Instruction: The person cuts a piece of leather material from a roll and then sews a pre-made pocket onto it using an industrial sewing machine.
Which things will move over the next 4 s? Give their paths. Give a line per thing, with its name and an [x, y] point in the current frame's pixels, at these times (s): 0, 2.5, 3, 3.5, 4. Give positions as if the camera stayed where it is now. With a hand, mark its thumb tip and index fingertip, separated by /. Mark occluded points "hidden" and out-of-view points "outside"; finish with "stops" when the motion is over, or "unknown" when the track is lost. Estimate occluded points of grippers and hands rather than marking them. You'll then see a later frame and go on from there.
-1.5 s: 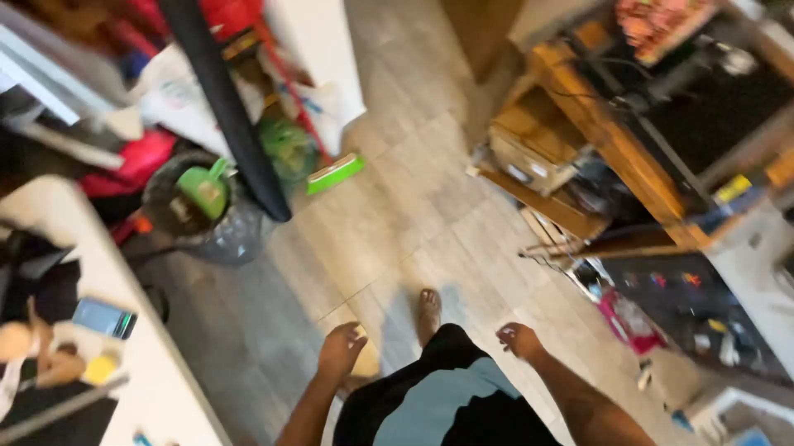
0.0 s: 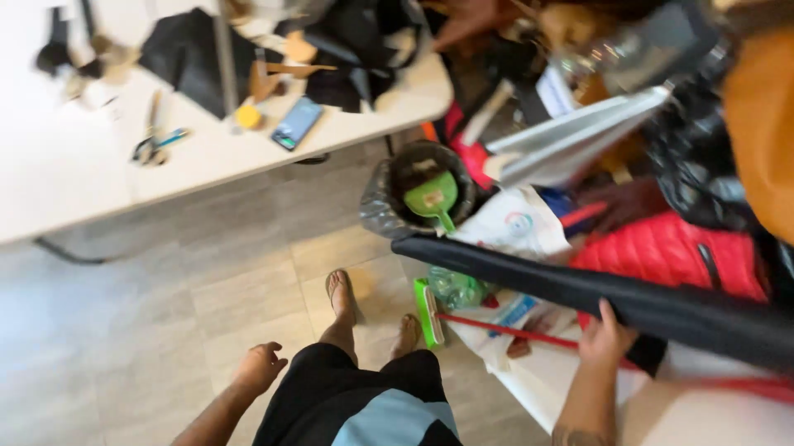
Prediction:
long roll of black and silver fabric: [633, 304] outside outside outside outside
right hand: [597, 316]/[605, 300] outside outside outside [21, 225]/[46, 249]

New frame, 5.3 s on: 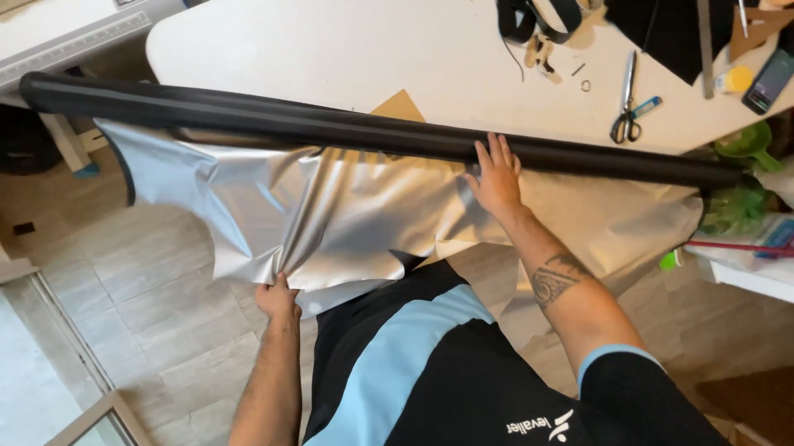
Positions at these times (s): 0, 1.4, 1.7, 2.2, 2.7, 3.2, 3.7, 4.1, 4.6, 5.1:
long roll of black and silver fabric: [391, 136] [401, 172] [363, 176] [308, 133] [312, 116] [342, 111] stops
large black-handled scissors: [627, 109] [613, 105] [662, 63] [686, 265] [580, 358] [635, 310] [675, 220] [684, 109] [720, 154] [761, 129]
plain black leather panel: [670, 31] [670, 31] [670, 31] [670, 31] [670, 31] [670, 31] [670, 31] [670, 31] [662, 7] [682, 8]
left hand: [280, 276]/[270, 277] [405, 180]/[419, 141] [361, 184]/[369, 142] [316, 151]/[300, 121] [321, 149]/[302, 93] [418, 225]/[413, 197] [484, 269]/[479, 248] [524, 226]/[516, 208] outside outside
right hand: [467, 177]/[477, 145] [608, 110]/[621, 108] [657, 70]/[665, 68] [692, 254]/[692, 251] [569, 358]/[576, 345] [629, 319]/[627, 314] [662, 236]/[669, 237] [675, 133]/[687, 135] [720, 170]/[727, 174] [755, 147]/[766, 153]

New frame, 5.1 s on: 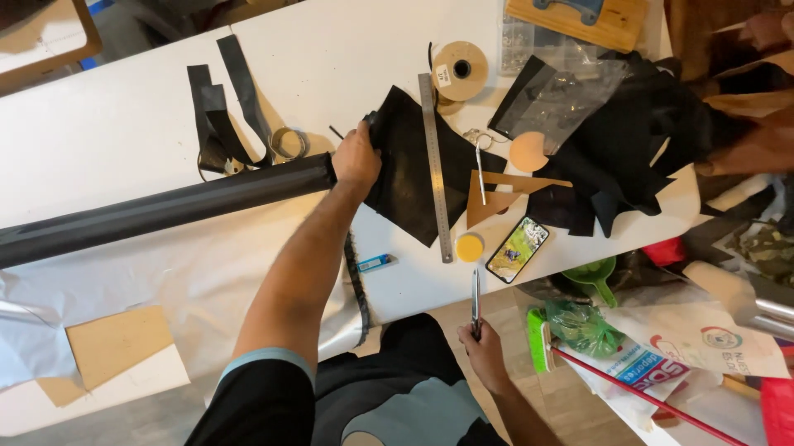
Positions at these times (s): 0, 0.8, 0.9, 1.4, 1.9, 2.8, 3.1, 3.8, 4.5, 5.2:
large black-handled scissors: [476, 307] [448, 279] [443, 281] [403, 286] [365, 353] [337, 262] [344, 283] [369, 325] [402, 387] [354, 399]
black leather panel with zip pocket: hidden [383, 176] [352, 196] [279, 298] [277, 297] [281, 299] [273, 338] [270, 326] [288, 303] [288, 303]
plain black leather panel: [416, 164] [384, 160] [353, 186] [273, 311] [151, 330] [123, 327] stops
left hand: [373, 150]/[366, 136] [370, 177]/[355, 165] [332, 209]/[312, 192] [218, 332]/[207, 327] [102, 359]/[94, 362] [243, 311]/[232, 305] [237, 368]/[227, 366] [250, 373]/[238, 369] [307, 362]/[301, 358] [248, 374]/[234, 385]
right hand: [460, 328]/[468, 338] [434, 304]/[444, 309] [429, 303]/[439, 308] [394, 311]/[402, 318] [359, 376]/[372, 379] [328, 279]/[337, 278] [330, 311]/[343, 309] [359, 347]/[367, 351] [415, 410]/[421, 397] [367, 411]/[360, 392]

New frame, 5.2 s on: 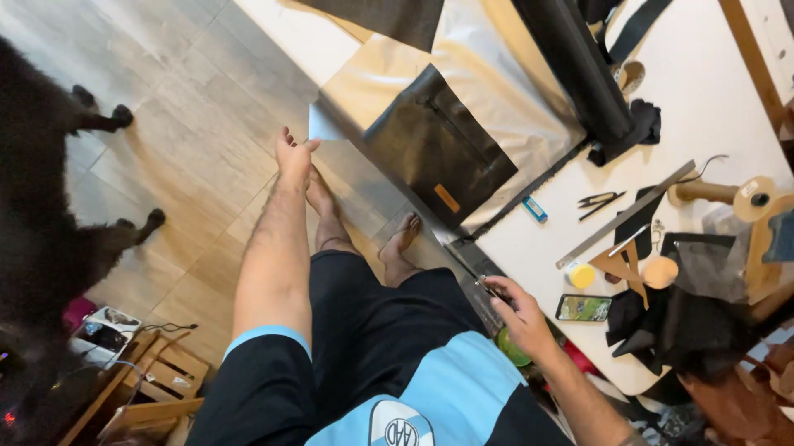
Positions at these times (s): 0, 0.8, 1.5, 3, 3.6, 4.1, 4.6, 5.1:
large black-handled scissors: [478, 278] [396, 208] [355, 168] [479, 304] [524, 270] [515, 272] [559, 246] [597, 225]
small grey fabric scrap: hidden [346, 186] [332, 185] [589, 183] stops
left hand: [320, 138]/[284, 126] [312, 149]/[306, 137] [313, 154]/[303, 142] [532, 221]/[528, 186] [416, 176]/[405, 184] [421, 176]/[394, 176] [445, 215]/[428, 211] [447, 218]/[431, 217]
right hand: [491, 297]/[485, 277] [394, 243]/[399, 219] [358, 192]/[361, 186] [463, 325]/[469, 317] [508, 289]/[516, 278] [504, 294]/[512, 283] [559, 273]/[556, 261] [593, 248]/[589, 240]

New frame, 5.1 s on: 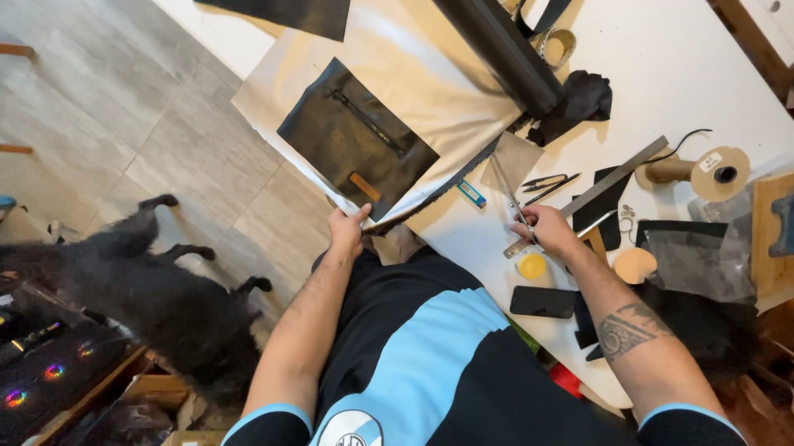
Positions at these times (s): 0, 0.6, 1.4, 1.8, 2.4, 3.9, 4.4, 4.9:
large black-handled scissors: [517, 207] [489, 223] [479, 221] [476, 196] [473, 194] [453, 177] [443, 167] [426, 148]
right hand: [512, 231]/[512, 224] [498, 251]/[495, 246] [481, 244]/[480, 238] [480, 223]/[479, 218] [481, 220]/[480, 214] [461, 201]/[460, 196] [451, 194]/[451, 189] [433, 175]/[435, 171]

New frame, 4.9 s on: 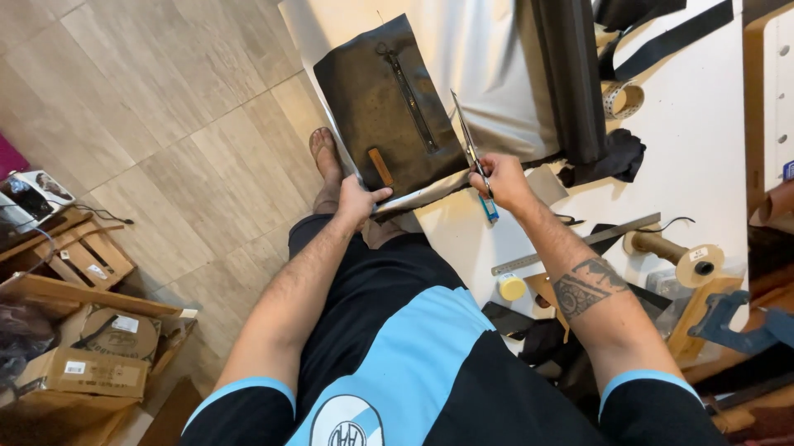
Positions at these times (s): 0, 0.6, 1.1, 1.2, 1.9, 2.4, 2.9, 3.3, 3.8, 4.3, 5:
large black-handled scissors: [473, 149] [444, 71] [418, 23] [412, 16] [532, 149] [489, 207] [431, 196] [457, 220] [476, 251] [468, 258] [472, 250]
black leather panel with zip pocket: [390, 109] [390, 114] [393, 119] [392, 126] [403, 67] outside outside stops
plain black leather panel: hidden outside outside outside outside outside outside outside outside outside [481, 70]
rectangular piece of silver lining fabric: hidden [348, 34] [359, 34] [358, 40] [413, 105] [463, 6] outside stops
left hand: [395, 188]/[379, 177] [394, 191]/[378, 182] [399, 198]/[381, 190] [399, 202]/[382, 193] [432, 102]/[409, 61] outside outside outside outside outside [440, 134]/[464, 122]
right hand: [469, 178]/[471, 174] [445, 103]/[447, 101] [423, 57]/[426, 55] [419, 50]/[422, 48] [507, 173]/[506, 170] [466, 225]/[469, 221] [408, 206]/[413, 202] [431, 229]/[437, 225] [452, 262]/[458, 258] [444, 266]/[448, 262] [449, 258]/[451, 256]

